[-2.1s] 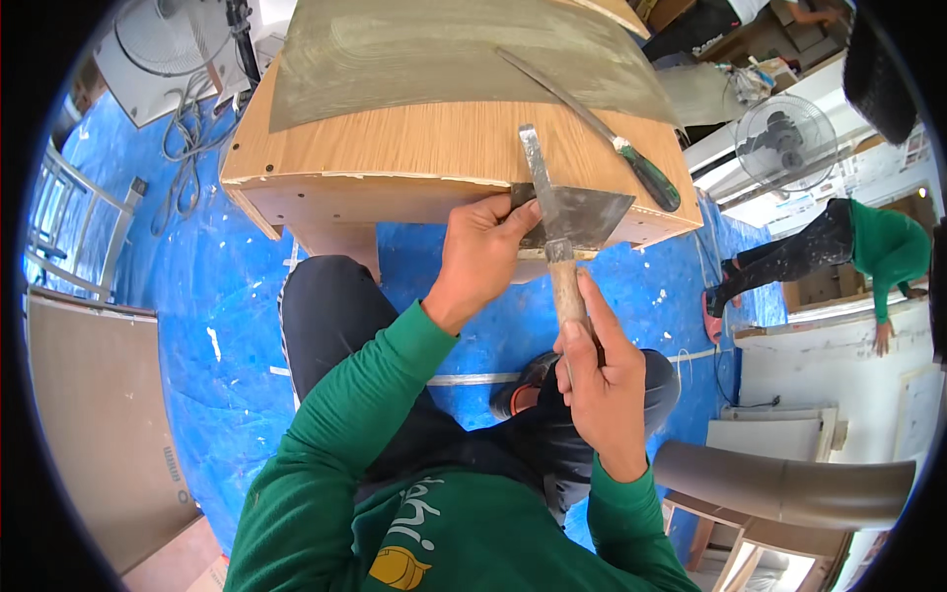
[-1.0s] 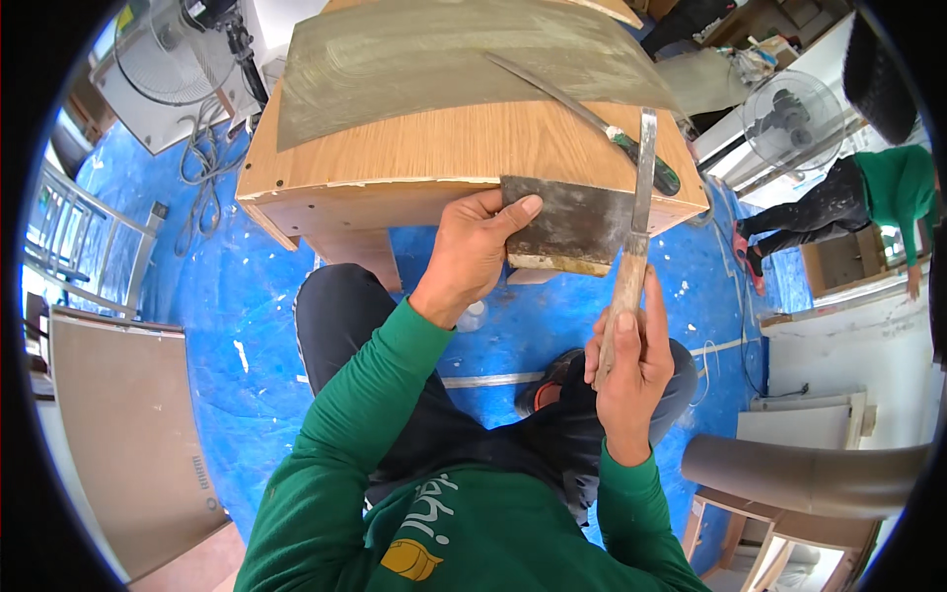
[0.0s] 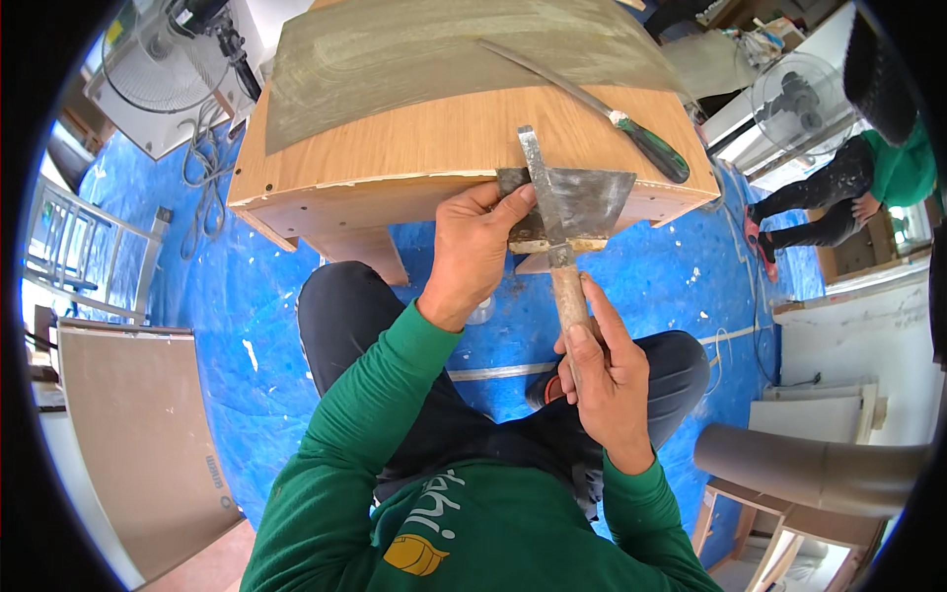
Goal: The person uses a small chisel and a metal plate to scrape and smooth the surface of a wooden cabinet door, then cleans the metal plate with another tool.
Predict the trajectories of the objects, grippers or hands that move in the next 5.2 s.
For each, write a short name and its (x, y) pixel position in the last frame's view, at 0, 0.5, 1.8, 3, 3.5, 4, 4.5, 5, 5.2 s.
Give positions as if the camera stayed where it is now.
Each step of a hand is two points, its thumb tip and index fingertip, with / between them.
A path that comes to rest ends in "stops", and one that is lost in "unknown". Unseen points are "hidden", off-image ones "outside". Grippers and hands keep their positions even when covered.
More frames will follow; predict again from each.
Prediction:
wood-handled chisel: (561, 256) (572, 256) (563, 246) (562, 249) (561, 252) (560, 253) (597, 236) (567, 249) (615, 239)
right hand: (573, 332)/(582, 281) (586, 331)/(594, 280) (575, 325)/(585, 274) (578, 326)/(586, 274) (576, 329)/(584, 277) (570, 328)/(581, 278) (611, 313)/(618, 265) (582, 323)/(589, 276) (609, 317)/(626, 270)

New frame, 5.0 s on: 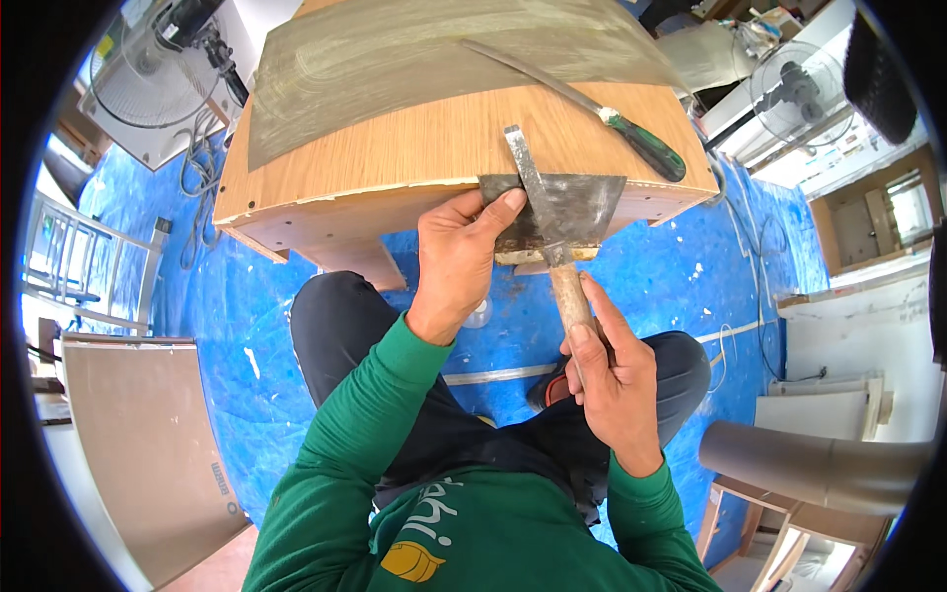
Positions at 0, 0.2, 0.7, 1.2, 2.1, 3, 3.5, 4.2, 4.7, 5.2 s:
wood-handled chisel: (558, 255) (607, 243) (674, 257) (669, 278) (677, 247) (573, 260) (575, 262) (558, 195) (585, 249) (580, 251)
dark metal scraper plate: (553, 216) (551, 216) (570, 295) (579, 313) (574, 247) (560, 214) (571, 215) stops
left hand: (513, 198)/(522, 190) (512, 200)/(517, 191) (545, 267)/(552, 230) (559, 285)/(562, 262) (543, 226)/(554, 212) (530, 197)/(543, 192) (537, 199)/(549, 192) stops
right hand: (574, 332)/(582, 282) (602, 325)/(621, 275) (608, 313)/(626, 311) (612, 326)/(623, 325) (624, 302)/(646, 289) (588, 337)/(594, 285) (594, 334)/(599, 284) (581, 280)/(593, 226) (600, 330)/(610, 274) (593, 329)/(605, 276)

